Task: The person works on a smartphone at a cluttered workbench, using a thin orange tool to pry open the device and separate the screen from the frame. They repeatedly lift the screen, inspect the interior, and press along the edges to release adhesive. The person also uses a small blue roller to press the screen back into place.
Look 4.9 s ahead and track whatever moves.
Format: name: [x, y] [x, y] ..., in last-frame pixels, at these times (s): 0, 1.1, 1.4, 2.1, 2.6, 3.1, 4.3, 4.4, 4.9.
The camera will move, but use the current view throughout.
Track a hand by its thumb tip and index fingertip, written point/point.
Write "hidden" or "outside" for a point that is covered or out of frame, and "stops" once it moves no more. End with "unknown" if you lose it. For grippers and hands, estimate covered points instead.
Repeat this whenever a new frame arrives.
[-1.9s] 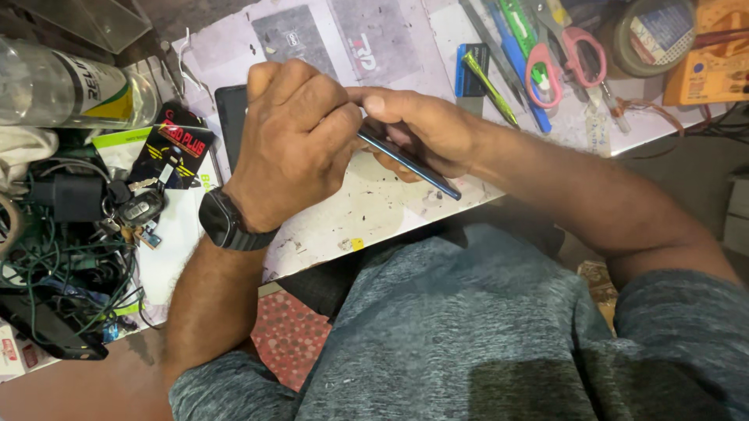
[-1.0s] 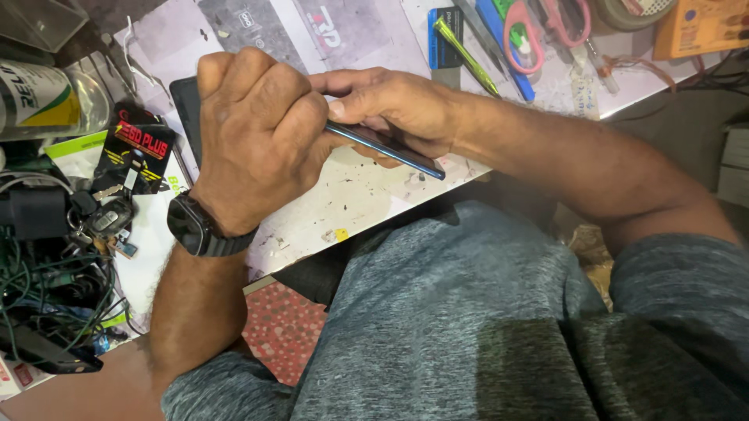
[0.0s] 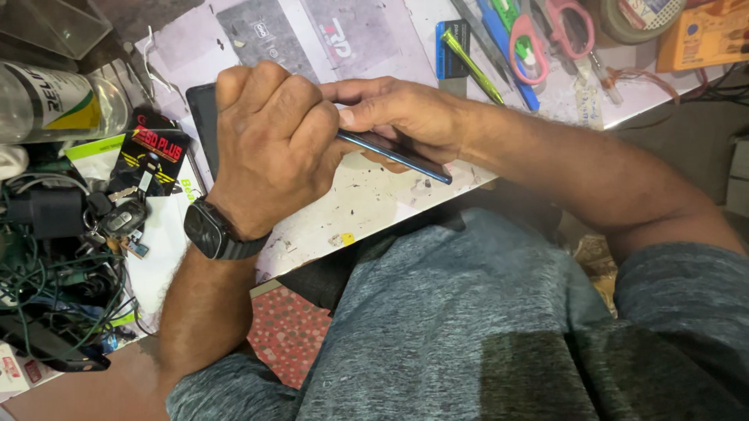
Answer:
blue smartphone: [377, 147] [377, 145] [379, 150] [372, 161] [372, 148] [373, 146] [363, 145] [361, 146] [367, 139]
left hand: [358, 134]/[326, 124] [360, 134]/[323, 125] [329, 126]/[316, 120] [352, 152]/[290, 126] [358, 149]/[303, 137] [340, 145]/[302, 128] [337, 147]/[297, 114] [336, 143]/[305, 109] [311, 110]/[288, 104]
right hand: [342, 116]/[304, 103] [345, 119]/[302, 105] [360, 142]/[304, 100] [385, 179]/[299, 114] [379, 173]/[300, 88] [370, 171]/[302, 87] [367, 165]/[303, 86] [367, 166]/[302, 85] [346, 134]/[321, 86]

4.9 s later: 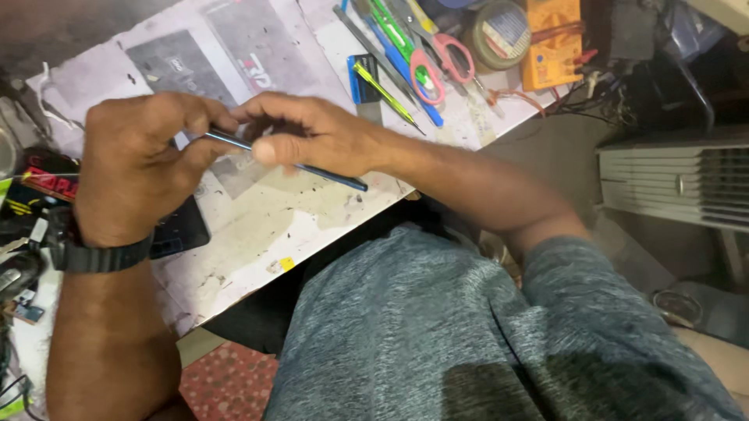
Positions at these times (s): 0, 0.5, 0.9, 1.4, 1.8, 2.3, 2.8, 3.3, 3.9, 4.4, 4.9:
blue smartphone: [281, 159] [265, 154] [262, 152] [242, 151] [284, 150] [260, 150] [251, 133] [282, 147] [283, 134] [286, 130] [280, 132]
pink-handled scissors: [435, 56] [435, 56] [435, 56] [435, 56] [435, 56] [435, 56] [435, 56] [435, 56] [435, 56] [435, 56] [412, 50]
left hand: [222, 135]/[197, 128] [220, 145]/[186, 140] [218, 135]/[189, 136] [207, 141]/[173, 139] [230, 148]/[193, 138] [209, 145]/[171, 137] [202, 138]/[169, 129] [233, 142]/[213, 138] [238, 124]/[209, 123] [238, 119]/[207, 119] [232, 123]/[202, 120]
right hand: [259, 154]/[233, 116] [453, 42]/[452, 36] [496, 52]/[493, 38] [438, 194]/[436, 180] [365, 283]/[357, 274] [349, 304]/[343, 297] [338, 315]/[331, 308] [456, 206]/[456, 196] [443, 93]/[445, 87] [508, 61]/[509, 51] [411, 86]/[416, 66]

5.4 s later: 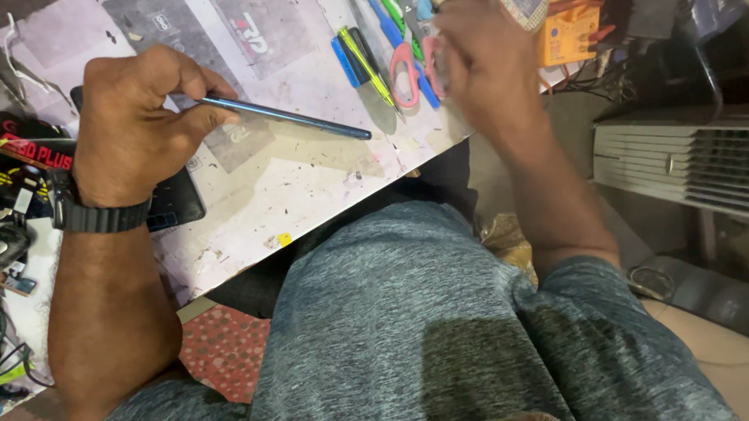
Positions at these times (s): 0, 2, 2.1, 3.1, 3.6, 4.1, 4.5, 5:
blue smartphone: [279, 116] [268, 107] [269, 109] [295, 122] [259, 128] [239, 124] [242, 132] [251, 136]
small light blue pry pick: hidden hidden hidden [299, 99] [238, 86] [229, 95] [223, 98] [230, 106]
left hand: [228, 99]/[189, 93] [225, 98]/[188, 104] [224, 99]/[186, 106] [243, 119]/[216, 105] [235, 124]/[194, 103] [228, 117]/[192, 102] [238, 127]/[193, 108] [241, 133]/[197, 112]

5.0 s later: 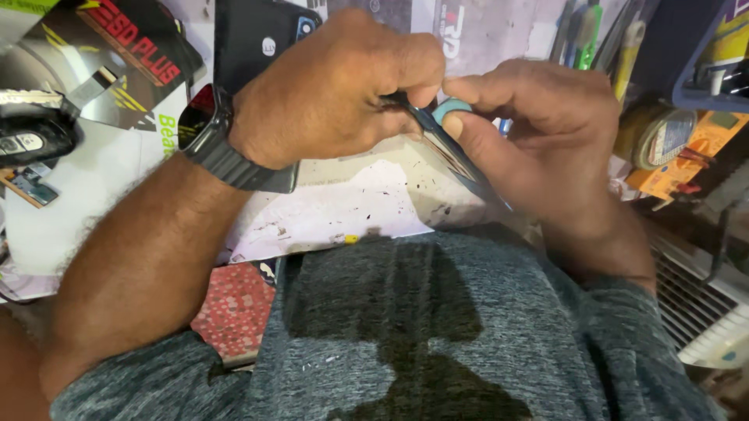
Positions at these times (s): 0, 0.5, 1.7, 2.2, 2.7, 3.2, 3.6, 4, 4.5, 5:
blue smartphone: [447, 149] [451, 150] [459, 145] [466, 135] [468, 136] [467, 137] [461, 135] [461, 136] [457, 136] [463, 158]
small light blue pry pick: [451, 111] [465, 123] [489, 138] [506, 142] [515, 156] [500, 161] [499, 161] [498, 163] [494, 140] [512, 116]
left hand: [425, 134]/[412, 99] [422, 131]/[411, 100] [429, 122]/[417, 97] [427, 110]/[416, 91] [432, 106]/[418, 89] [430, 113]/[414, 95] [428, 119]/[410, 94] [429, 117]/[413, 95] [426, 116]/[414, 93] [423, 131]/[409, 95]
right hand: [459, 121]/[457, 92] [469, 131]/[469, 106] [491, 147]/[491, 121] [507, 148]/[509, 125] [519, 166]/[522, 144] [509, 164]/[511, 151] [504, 165]/[510, 148] [511, 166]/[510, 152] [483, 149]/[495, 120] [515, 128]/[520, 101]

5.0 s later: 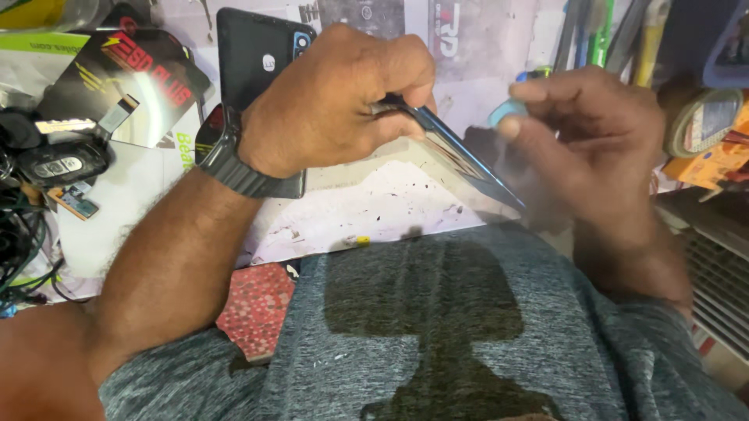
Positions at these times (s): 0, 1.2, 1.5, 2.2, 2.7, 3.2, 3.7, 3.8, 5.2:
blue smartphone: [459, 157] [448, 135] [450, 141] [443, 150] [442, 142] [447, 106] [445, 115] [443, 117] [440, 135]
small light blue pry pick: [507, 112] hidden hidden [462, 107] hidden hidden hidden hidden hidden
left hand: [418, 131]/[399, 98] [367, 97]/[373, 105] [404, 106]/[401, 66] [415, 110]/[400, 75] [419, 121]/[410, 69] [405, 121]/[422, 54] [378, 84]/[401, 38] [377, 86]/[404, 39] [375, 72]/[374, 87]
right hand: [512, 123]/[516, 96] [498, 142]/[456, 128] [504, 179]/[424, 98] [489, 186]/[408, 131] [462, 197]/[417, 80] [423, 190]/[471, 57] [410, 165]/[496, 45] [411, 161]/[494, 45] [447, 154]/[448, 65]

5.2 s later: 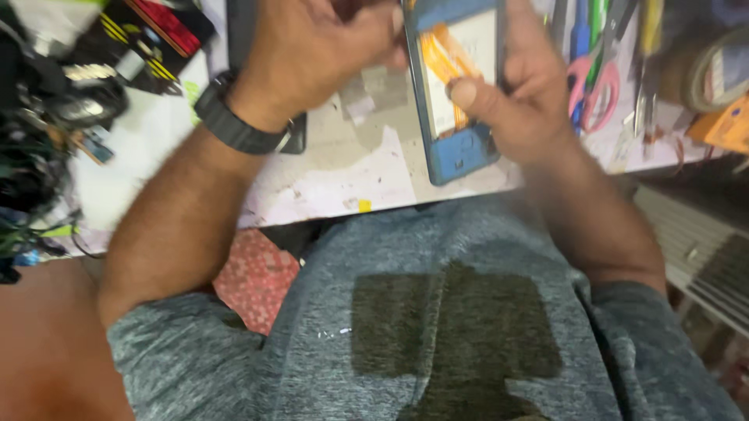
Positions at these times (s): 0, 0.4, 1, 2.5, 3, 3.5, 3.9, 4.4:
blue smartphone: [456, 80] [456, 92] [486, 95] [485, 65] [480, 80] [476, 74] stops
right hand: [462, 94]/[467, 7] [464, 83]/[454, 55] [538, 40]/[492, 38] [477, 122]/outside [462, 142]/outside [468, 131]/outside [473, 127]/outside [462, 106]/outside

